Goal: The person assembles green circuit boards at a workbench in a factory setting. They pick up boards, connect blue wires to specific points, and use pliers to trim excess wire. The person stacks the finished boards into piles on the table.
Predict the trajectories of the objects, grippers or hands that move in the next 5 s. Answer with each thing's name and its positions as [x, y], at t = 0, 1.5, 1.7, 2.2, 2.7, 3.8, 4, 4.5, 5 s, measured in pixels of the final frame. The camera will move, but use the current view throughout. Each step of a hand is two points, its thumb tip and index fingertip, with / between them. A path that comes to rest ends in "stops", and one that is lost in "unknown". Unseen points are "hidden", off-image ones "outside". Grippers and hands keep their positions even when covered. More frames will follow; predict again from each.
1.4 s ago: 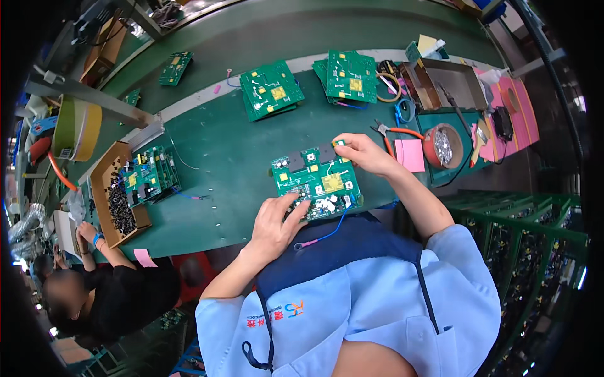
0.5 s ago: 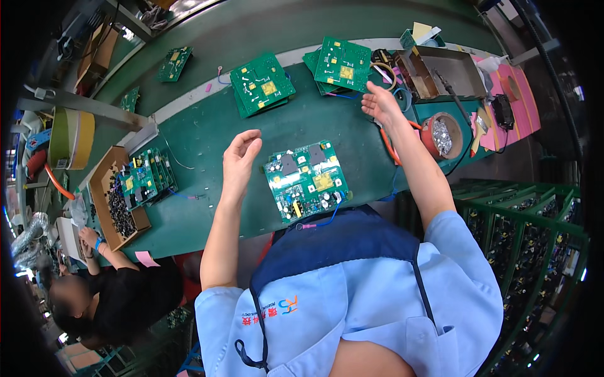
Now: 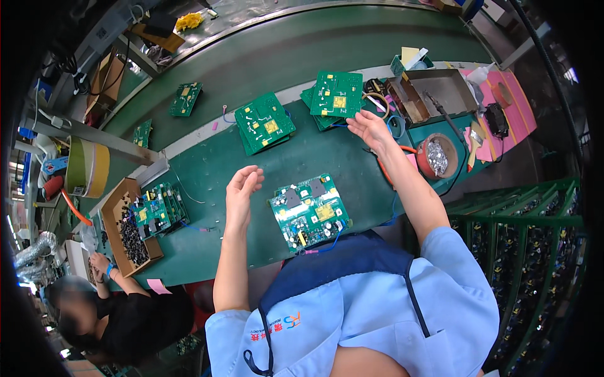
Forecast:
green circuit board with blue wire: [337, 94] [301, 143] [302, 145] [305, 151] [293, 164] [286, 175] [294, 176] [295, 173] [280, 165]
orange-handled cutting pliers: [385, 160] [385, 160] [385, 160] [385, 160] [385, 160] [379, 139] [349, 144] [342, 144] [373, 162]
left hand: [254, 173]/[257, 168] [272, 162]/[285, 152] [273, 164]/[284, 153] [279, 171]/[288, 161] [267, 175]/[277, 166] [265, 185]/[273, 176] [274, 188]/[282, 179] [281, 181]/[288, 174] [260, 173]/[269, 167]
right hand: [357, 113]/[355, 110] [344, 108]/[329, 106] [344, 113]/[329, 107] [339, 121]/[327, 111] [362, 146]/[364, 124] [387, 155]/[388, 124] [374, 152]/[366, 122] [369, 152]/[362, 130] [377, 180]/[385, 153]

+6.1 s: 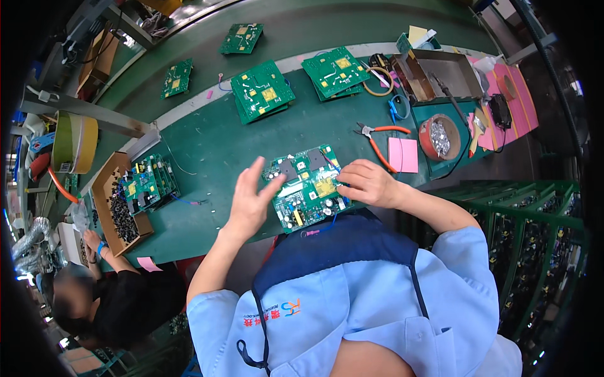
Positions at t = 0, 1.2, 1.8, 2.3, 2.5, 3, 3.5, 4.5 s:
green circuit board with blue wire: [242, 39] [242, 39] [242, 39] [242, 39] [242, 39] [274, 27] [276, 16] [264, 104]
left hand: [268, 192]/[279, 175] [289, 179]/[277, 157] [308, 181]/[306, 159] [309, 183]/[307, 160] [309, 182]/[307, 159] [309, 186]/[306, 159] [301, 178]/[288, 150] [210, 132]/[252, 134]
right hand: [352, 189]/[344, 185] [313, 130]/[309, 127] [352, 171]/[333, 168] [348, 171]/[330, 169] [338, 147]/[322, 146] [286, 39]/[287, 41] [299, 29]/[297, 27] [320, 65]/[307, 69]

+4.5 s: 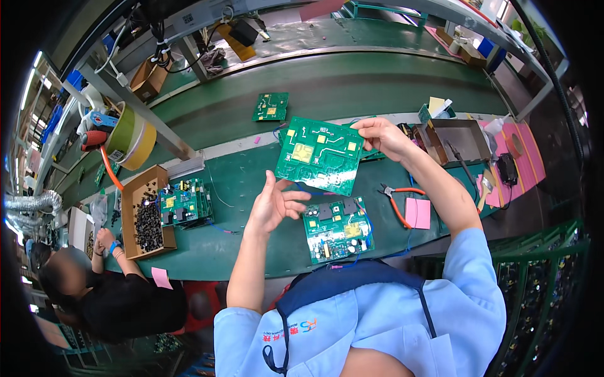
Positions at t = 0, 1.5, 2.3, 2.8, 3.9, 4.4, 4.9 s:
green circuit board with blue wire: [320, 156] [331, 173] [323, 174] [315, 174] [294, 173] [251, 234] [261, 247]
left hand: [264, 171]/[297, 180] [290, 193]/[303, 176] [288, 191]/[299, 179] [283, 192]/[294, 178] [271, 191]/[275, 179] [230, 243]/[236, 228] [256, 251]/[252, 241]
right hand: [359, 132]/[349, 134] [360, 136]/[349, 141] [348, 136]/[339, 141] [339, 139]/[331, 143] [318, 139]/[316, 142] [281, 243]/[282, 239] [314, 129]/[313, 125]

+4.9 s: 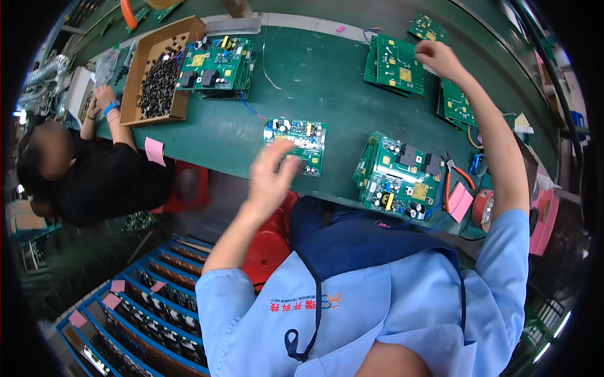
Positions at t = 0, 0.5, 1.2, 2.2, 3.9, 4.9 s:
green circuit board with blue wire: [428, 28] [432, 34] [436, 38] [413, 106] [321, 143] [313, 180]
left hand: [294, 158]/[294, 142] [374, 184]/[359, 156] [263, 141]/[255, 141] [308, 81]/[341, 89] [275, 138]/[293, 131] [263, 140]/[260, 129]
right hand: [417, 56]/[417, 51] [446, 35]/[447, 39] [442, 41]/[445, 45] [382, 52]/[366, 55] [376, 76]/[354, 82] [411, 72]/[418, 78]

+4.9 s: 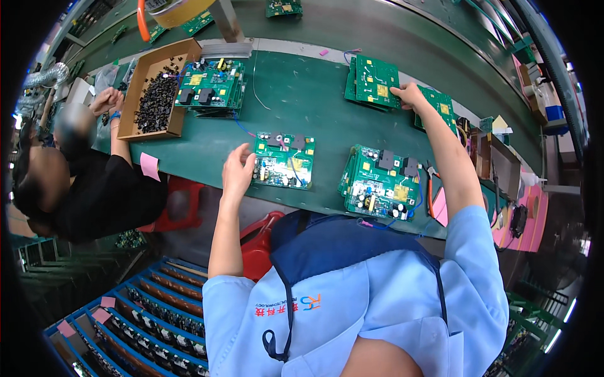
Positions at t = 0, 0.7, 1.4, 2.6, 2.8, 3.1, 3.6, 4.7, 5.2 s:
green circuit board with blue wire: [377, 81] [374, 76] [327, 115] [325, 119] [325, 120] [325, 124] [321, 126] [279, 139] [277, 159]
left hand: [254, 156]/[250, 146] [260, 150]/[261, 138] [281, 113]/[302, 114] [288, 134]/[300, 123] [283, 133]/[299, 126] [282, 130]/[302, 129] [283, 133]/[299, 131] [229, 129]/[248, 128] [249, 141]/[243, 126]
right hand: [389, 89]/[395, 94] [394, 76]/[391, 74] [348, 80]/[340, 86] [360, 67]/[336, 81] [359, 69]/[336, 83] [356, 73]/[337, 88] [349, 78]/[334, 91] [319, 150]/[305, 141] [293, 196]/[290, 190]

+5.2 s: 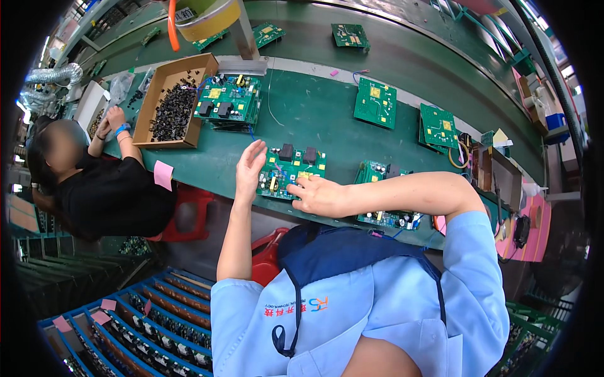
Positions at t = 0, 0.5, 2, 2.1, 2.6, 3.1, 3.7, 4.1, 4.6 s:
green circuit board with blue wire: [292, 172] [300, 183] stops
green circuit board with blue wire: [376, 103] [375, 103] [343, 121] [343, 128] [344, 124] [345, 142] [357, 144] [357, 153] [350, 161]
left hand: [264, 155]/[259, 140] [268, 158]/[267, 151] [276, 124]/[298, 124] [280, 122]/[309, 126] [264, 129]/[271, 124] [310, 125]/[323, 133] [319, 129]/[331, 134] [318, 139]/[328, 140] [321, 155]/[332, 153]
right hand: [306, 208]/[302, 202] [374, 106]/[381, 98] [363, 96]/[356, 98] [361, 100]/[354, 103] [363, 96]/[355, 100] [356, 106]/[348, 111] [359, 108]/[352, 115] [357, 114]/[348, 121] [358, 127]/[347, 129]

